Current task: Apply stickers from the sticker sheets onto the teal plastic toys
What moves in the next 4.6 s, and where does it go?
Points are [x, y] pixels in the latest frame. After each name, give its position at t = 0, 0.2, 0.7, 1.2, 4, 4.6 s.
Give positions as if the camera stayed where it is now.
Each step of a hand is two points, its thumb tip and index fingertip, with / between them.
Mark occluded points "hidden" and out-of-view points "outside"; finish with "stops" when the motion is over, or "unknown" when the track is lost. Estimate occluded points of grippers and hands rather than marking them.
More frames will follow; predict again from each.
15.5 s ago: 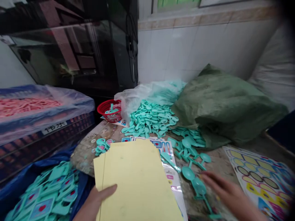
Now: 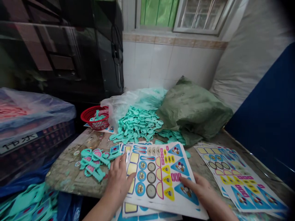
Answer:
stack of yellow-backed sticker sheets: [157, 177] [152, 175] [145, 171] [145, 175] [113, 168] [146, 169]
glossy colorful sticker sheet: hidden hidden hidden hidden [163, 174] [169, 174]
left hand: [135, 172]/[129, 157] [156, 174]/[153, 165] [149, 163]/[154, 163] [150, 173]/[151, 166] [110, 161]/[110, 152] [148, 166]/[150, 165]
right hand: [179, 176]/[176, 175] [173, 175]/[170, 167] [142, 188]/[146, 168] [152, 178]/[157, 165] [164, 190]/[158, 184] [147, 185]/[156, 163]

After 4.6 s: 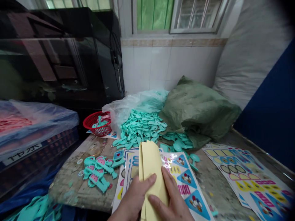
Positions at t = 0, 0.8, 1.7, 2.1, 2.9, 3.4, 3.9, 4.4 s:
stack of yellow-backed sticker sheets: [152, 177] [159, 184] [154, 181] [159, 184] [153, 182] [155, 183] [159, 185] [154, 185]
left hand: [155, 174]/[157, 171] [158, 180]/[158, 176] [156, 183]/[157, 178] [155, 184]/[158, 179] [157, 186]/[158, 177] stops

